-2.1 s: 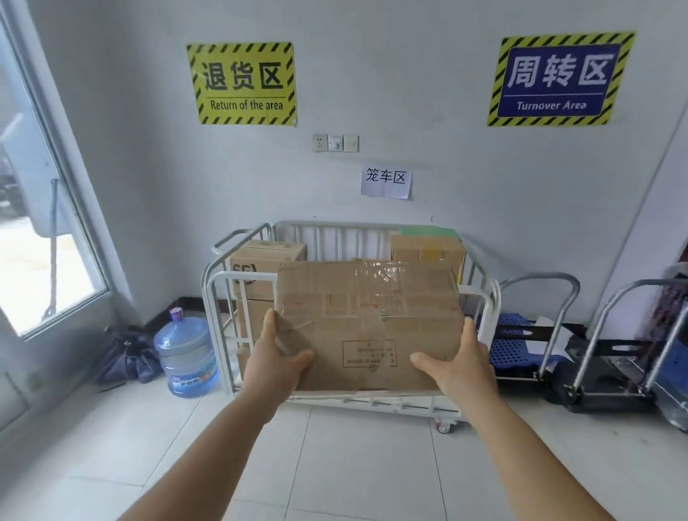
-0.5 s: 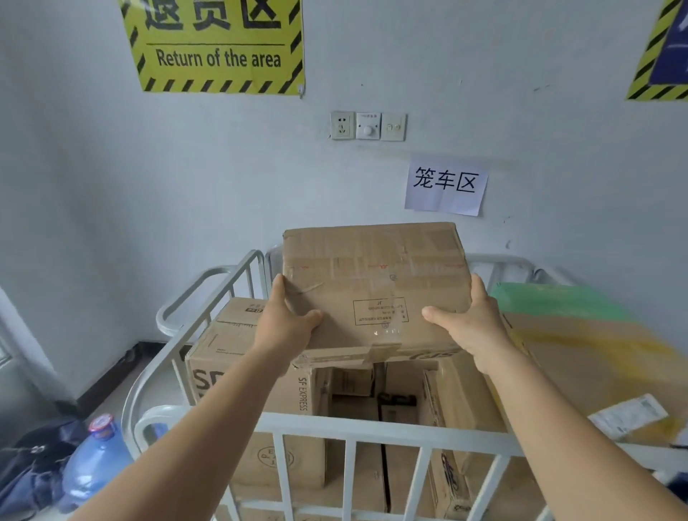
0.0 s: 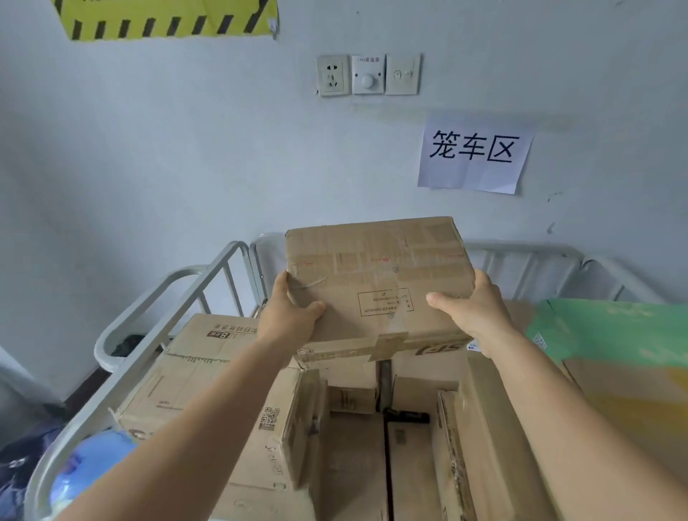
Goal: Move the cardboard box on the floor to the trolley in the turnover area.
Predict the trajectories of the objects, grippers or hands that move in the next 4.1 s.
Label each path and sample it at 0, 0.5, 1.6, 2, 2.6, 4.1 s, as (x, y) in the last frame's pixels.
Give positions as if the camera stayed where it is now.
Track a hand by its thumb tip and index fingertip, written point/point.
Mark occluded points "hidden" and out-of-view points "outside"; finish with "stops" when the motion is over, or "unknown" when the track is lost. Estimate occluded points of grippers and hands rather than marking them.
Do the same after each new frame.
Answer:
brown cardboard box with clear tape: (381, 286) (369, 257) (326, 311) (324, 313) (272, 308) (270, 302)
SF Express printed cardboard box: (210, 392) (210, 392) (210, 392) (210, 392) (210, 392) (238, 394)
left hand: (320, 298)/(286, 266) (319, 266)/(292, 239) (292, 320)/(283, 313) (295, 315)/(292, 286) (258, 332)/(244, 308) (237, 409)/(155, 436)
right hand: (422, 293)/(460, 274) (406, 269)/(434, 258) (355, 312)/(376, 301) (340, 319)/(378, 314) (283, 313)/(307, 298) (273, 370)/(290, 322)

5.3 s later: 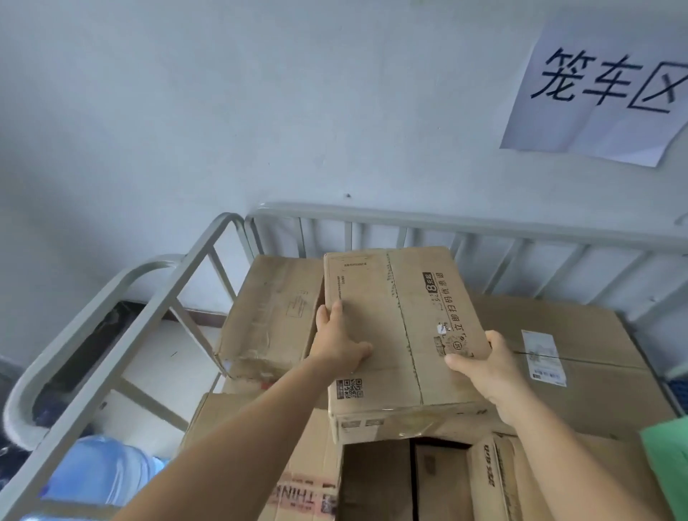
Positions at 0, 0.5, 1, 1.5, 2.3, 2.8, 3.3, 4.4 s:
SF Express printed cardboard box: (400, 335) (373, 320) (362, 318) (356, 323) stops
green patterned box: (669, 457) (669, 457) (669, 457) (669, 457) (669, 457) outside outside (502, 329)
left hand: (369, 343)/(336, 296) (351, 327)/(335, 292) (357, 373)/(355, 310) (402, 371)/(399, 315) outside outside outside (516, 370)/(463, 323)
right hand: (445, 361)/(466, 341) (395, 347)/(437, 325) (383, 350)/(423, 318) (427, 371)/(460, 319) outside outside outside (572, 330)/(610, 308)

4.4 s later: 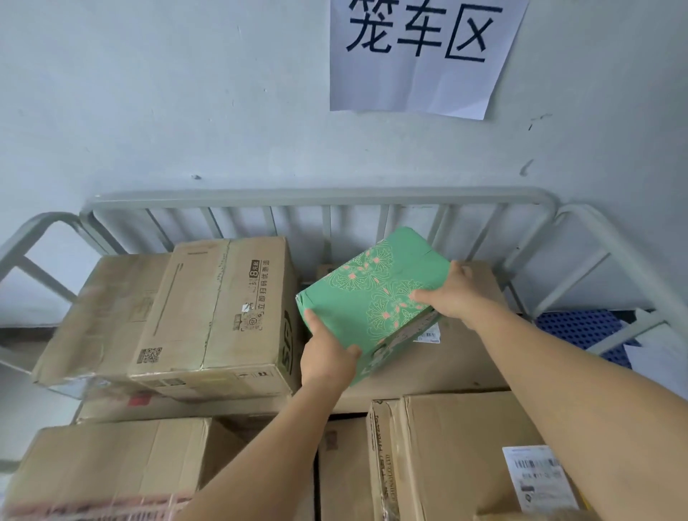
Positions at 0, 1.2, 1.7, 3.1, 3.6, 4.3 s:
green patterned box: (376, 299) (346, 294) (339, 300) stops
cardboard box with yellow tape: outside outside outside outside (610, 503) (490, 265)
left hand: (352, 346)/(302, 305) (340, 337)/(314, 308) (446, 370)/(416, 321) outside/(514, 493) (513, 441)/(468, 380) (463, 289)/(412, 265)
right hand: (413, 294)/(452, 266) (355, 313)/(370, 280) (444, 330)/(475, 291) outside (637, 472)/(675, 447) (510, 272)/(530, 242)

